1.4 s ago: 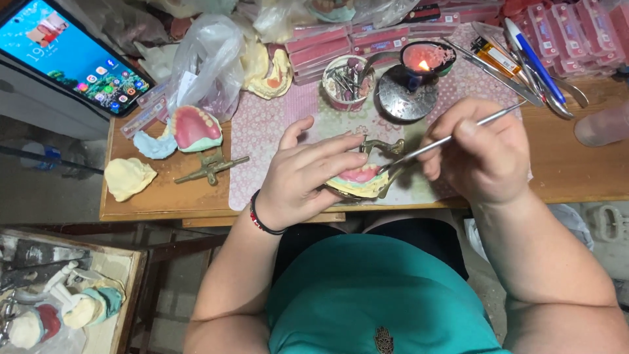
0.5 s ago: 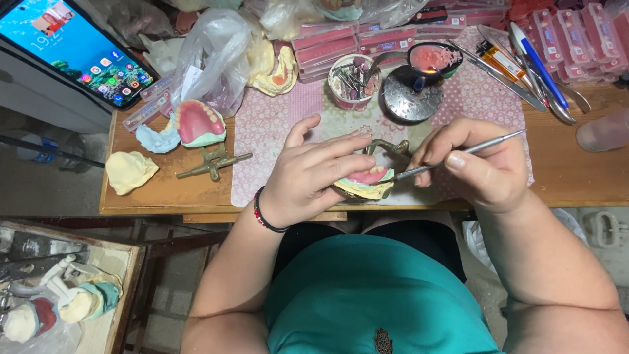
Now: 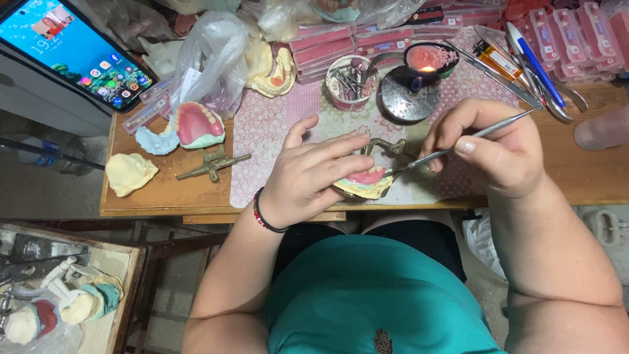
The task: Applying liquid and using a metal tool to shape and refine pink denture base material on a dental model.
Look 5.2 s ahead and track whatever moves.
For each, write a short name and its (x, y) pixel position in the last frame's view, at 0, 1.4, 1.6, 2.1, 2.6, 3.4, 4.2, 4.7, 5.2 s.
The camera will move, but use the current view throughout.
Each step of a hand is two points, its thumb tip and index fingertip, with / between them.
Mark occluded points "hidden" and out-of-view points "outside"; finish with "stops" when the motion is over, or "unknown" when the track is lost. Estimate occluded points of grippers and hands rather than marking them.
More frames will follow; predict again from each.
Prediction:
metal wax carving tool: (460, 144) (449, 132) (455, 128) (460, 137) (464, 132) (475, 124) (487, 147) (425, 174) (444, 172)
left hand: (349, 173)/(367, 163) (347, 173)/(367, 163) (350, 173)/(367, 163) (341, 178)/(367, 166) (342, 177)/(369, 167) (335, 174)/(367, 167) (344, 188)/(356, 160) (351, 192)/(354, 186) (355, 214)/(352, 120)
right hand: (459, 144)/(447, 145) (448, 125)/(437, 132) (450, 124)/(440, 126) (455, 134)/(447, 137) (453, 132)/(444, 133) (469, 121)/(461, 122) (472, 160)/(446, 145) (357, 214)/(410, 195) (375, 206)/(417, 201)

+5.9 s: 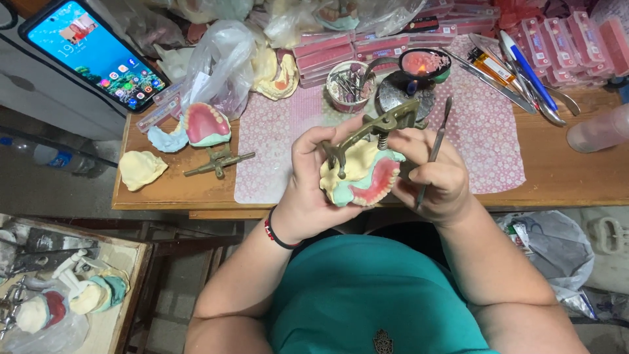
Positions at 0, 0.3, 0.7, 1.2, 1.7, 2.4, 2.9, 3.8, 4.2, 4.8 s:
dental model with pink denture on brass articulator: (360, 167) (341, 149) (332, 105) (320, 103) (346, 136) (341, 132) (339, 129) (345, 143) (341, 144) (342, 147)
metal wax carving tool: (434, 152) (470, 132) (503, 76) (484, 81) (458, 124) (445, 148) (507, 102) (443, 113) (435, 133) (415, 133)
left hand: (375, 204)/(333, 126) (362, 187)/(310, 104) (323, 146)/(297, 75) (307, 141)/(301, 89) (338, 173)/(333, 109) (325, 164)/(330, 110) (319, 162)/(326, 106) (345, 190)/(335, 103) (346, 190)/(338, 106) (349, 194)/(340, 106)
right hand: (385, 178)/(413, 179) (442, 165)/(448, 138) (510, 65)/(488, 66) (496, 66)/(478, 73) (466, 118)/(447, 121) (444, 152)/(435, 145) (514, 97)/(497, 92) (453, 105)/(431, 109) (427, 133)/(414, 132) (395, 133)/(387, 133)

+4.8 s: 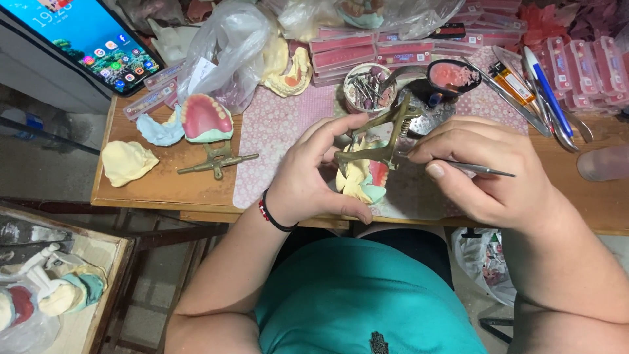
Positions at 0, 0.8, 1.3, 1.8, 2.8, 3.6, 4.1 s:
dental model with pink denture on brass articulator: (365, 167) (339, 171) (339, 169) (344, 161) (362, 161) (369, 175) (372, 175)
metal wax carving tool: (454, 164) (470, 175) (462, 180) (535, 105) (510, 116) (463, 157) (443, 184)
left hand: (371, 220)/(365, 120) (289, 230)/(343, 106) (293, 235)/(339, 112) (306, 214)/(344, 107) (349, 186)/(360, 108) (366, 207)/(371, 121) (369, 211)/(371, 121)
right hand: (432, 162)/(419, 159) (502, 172)/(460, 166) (487, 180)/(448, 171) (557, 101)/(522, 95) (535, 106)/(505, 110) (442, 154)/(428, 155) (427, 179)/(421, 174)

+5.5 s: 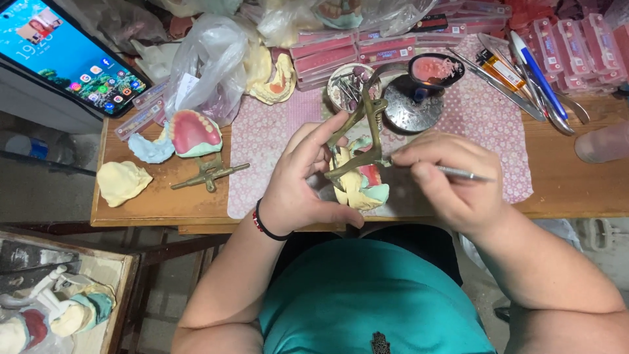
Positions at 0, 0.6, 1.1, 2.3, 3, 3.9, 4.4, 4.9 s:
dental model with pink denture on brass articulator: (358, 174) (358, 172) (345, 160) (356, 173) (354, 168) (354, 166) (355, 166) (352, 157)
metal wax carving tool: (437, 169) (432, 193) (507, 91) (432, 205) (519, 103) (451, 173) (427, 204) (520, 129)
left hand: (358, 226)/(344, 115) (357, 227)/(343, 116) (338, 215)/(319, 103) (350, 237)/(336, 119) (356, 225)/(330, 117) (352, 214)/(328, 117) (354, 214)/(331, 118) (352, 209)/(321, 112)
right hand: (416, 166)/(399, 159) (412, 192)/(397, 180) (519, 76)/(489, 78) (421, 211)/(403, 195) (527, 101)/(498, 93) (456, 171)/(432, 164) (422, 211)/(406, 197) (518, 122)/(492, 117)

